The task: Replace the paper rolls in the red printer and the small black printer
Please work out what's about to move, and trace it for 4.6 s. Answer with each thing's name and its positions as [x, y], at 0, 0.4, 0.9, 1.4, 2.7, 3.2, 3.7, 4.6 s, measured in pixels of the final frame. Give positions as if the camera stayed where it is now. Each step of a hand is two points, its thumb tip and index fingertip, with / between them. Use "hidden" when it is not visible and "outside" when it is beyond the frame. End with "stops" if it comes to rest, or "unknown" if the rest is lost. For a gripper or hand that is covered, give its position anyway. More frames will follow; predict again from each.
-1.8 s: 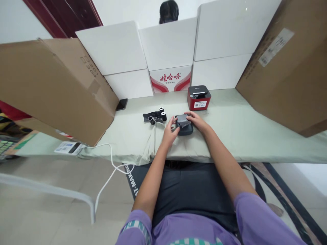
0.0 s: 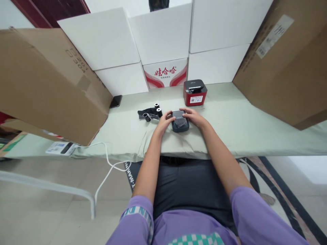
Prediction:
small black printer: [179, 121] [180, 121] [185, 117] [208, 110] stops
red printer with dark lid: [195, 93] [195, 93] [195, 93] [195, 93] [180, 101] [180, 115] stops
left hand: [176, 117]/[174, 111] [175, 116]/[173, 110] [172, 113]/[170, 109] [175, 115]/[173, 110] [176, 105]/[172, 97] [172, 116]/[170, 111] [171, 116]/[169, 109] [177, 113]/[179, 110]
right hand: [182, 116]/[179, 110] [186, 117]/[182, 111] [181, 124]/[191, 114] [200, 118]/[213, 110] [187, 89]/[183, 94] [191, 108]/[189, 109] [194, 112]/[192, 112] [195, 111]/[193, 113]

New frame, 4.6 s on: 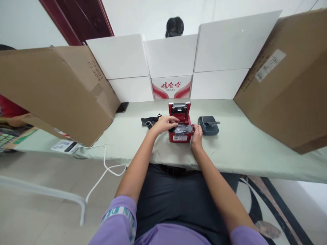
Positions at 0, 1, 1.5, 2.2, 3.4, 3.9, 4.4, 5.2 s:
black paper roll with white end: [161, 122] [161, 122] [161, 122] [161, 122] [179, 121] [179, 124] hidden hidden
black paper roll with white end: hidden hidden [146, 122] hidden [144, 132] stops
left hand: [177, 124]/[179, 122] [182, 120]/[182, 120] [148, 126]/[148, 121] [156, 122]/[157, 117] [179, 119]/[179, 118] [181, 120]/[181, 123] [179, 124]/[181, 125] [172, 122]/[172, 110]
right hand: [195, 125]/[193, 126] [194, 125]/[192, 127] [195, 124]/[192, 127] [195, 124]/[193, 127] [195, 124]/[193, 127] [195, 124]/[193, 125] [193, 107]/[188, 110] [188, 120]/[187, 112]

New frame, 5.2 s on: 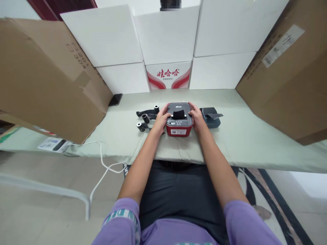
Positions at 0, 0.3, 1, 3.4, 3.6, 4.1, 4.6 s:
small black printer: [211, 117] [211, 117] [211, 117] [181, 121] stops
red printer with dark lid: [179, 120] [179, 121] [192, 90] [199, 94] stops
left hand: [171, 115]/[170, 102] [170, 115]/[167, 108] [194, 100]/[186, 88] [183, 133]/[175, 119] stops
right hand: [188, 112]/[187, 103] [189, 114]/[189, 109] [197, 97]/[199, 83] [195, 113]/[191, 112] [194, 112]/[190, 112] [184, 114]/[183, 114] [185, 115]/[184, 112]

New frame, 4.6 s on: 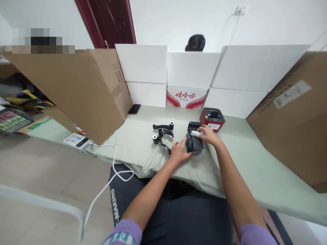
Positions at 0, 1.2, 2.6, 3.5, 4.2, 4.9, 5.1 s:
black paper roll with white end: [171, 126] hidden [182, 119] [209, 122] [197, 132] hidden hidden
black paper roll with white end: [196, 133] [173, 123] [173, 129] stops
left hand: [194, 153]/[188, 138] [188, 151]/[186, 144] [194, 151]/[188, 140] [191, 139]/[191, 132] [189, 138]/[190, 130] [190, 140]/[195, 137] [190, 139]/[196, 140]
right hand: [197, 136]/[196, 132] [170, 126]/[171, 121] [181, 122]/[178, 117] [213, 124]/[213, 122] [202, 137]/[202, 132] [199, 130]/[201, 126] [201, 127]/[202, 124]

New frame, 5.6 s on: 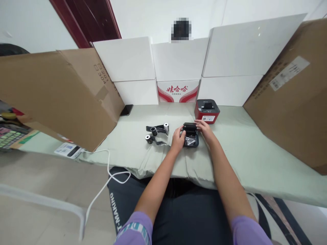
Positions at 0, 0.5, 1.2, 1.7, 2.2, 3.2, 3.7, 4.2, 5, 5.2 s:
small black printer: [191, 135] [190, 136] [190, 136] [212, 131] [219, 133] stops
red printer with dark lid: [207, 111] [207, 111] [207, 111] [207, 111] [207, 111] [191, 120] [189, 127] stops
left hand: [184, 131]/[184, 126] [185, 131]/[184, 126] [180, 130]/[183, 125] [183, 130]/[185, 126] [188, 133]/[191, 127] [182, 120]/[185, 121] [179, 126]/[180, 123] [181, 126]/[181, 122] [182, 123]/[188, 123] [184, 124]/[189, 124]

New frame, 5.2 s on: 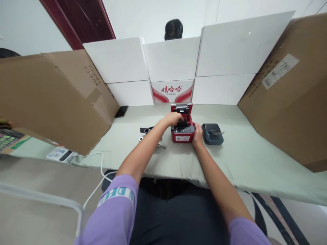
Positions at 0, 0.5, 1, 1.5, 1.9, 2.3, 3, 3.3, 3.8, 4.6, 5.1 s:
red printer with dark lid: [182, 129] [182, 128] [181, 128] [181, 128] [182, 129] [182, 129] [182, 127] [182, 129] [182, 127] [183, 126] [204, 106]
black paper roll with white end: [181, 123] [151, 113] [150, 122] stops
black paper roll with white end: [141, 140] [141, 140] [141, 140] [141, 139] [155, 124] [181, 123] hidden hidden hidden hidden hidden
left hand: [177, 124]/[182, 124] [154, 115]/[152, 111] [150, 120]/[146, 115] [147, 141]/[143, 135] [174, 118]/[176, 115] [182, 125]/[185, 122] [182, 138]/[186, 133] [179, 136]/[184, 130] [183, 135]/[172, 119] [185, 134]/[175, 120] [207, 114]/[196, 101]
right hand: [196, 123]/[191, 123] [196, 123]/[191, 124] [195, 123]/[190, 123] [195, 122]/[190, 124] [195, 123]/[190, 124] [195, 123]/[190, 124] [194, 110]/[192, 107] [191, 113]/[189, 113] [191, 123]/[192, 116] [187, 134]/[187, 120] [206, 115]/[209, 106]

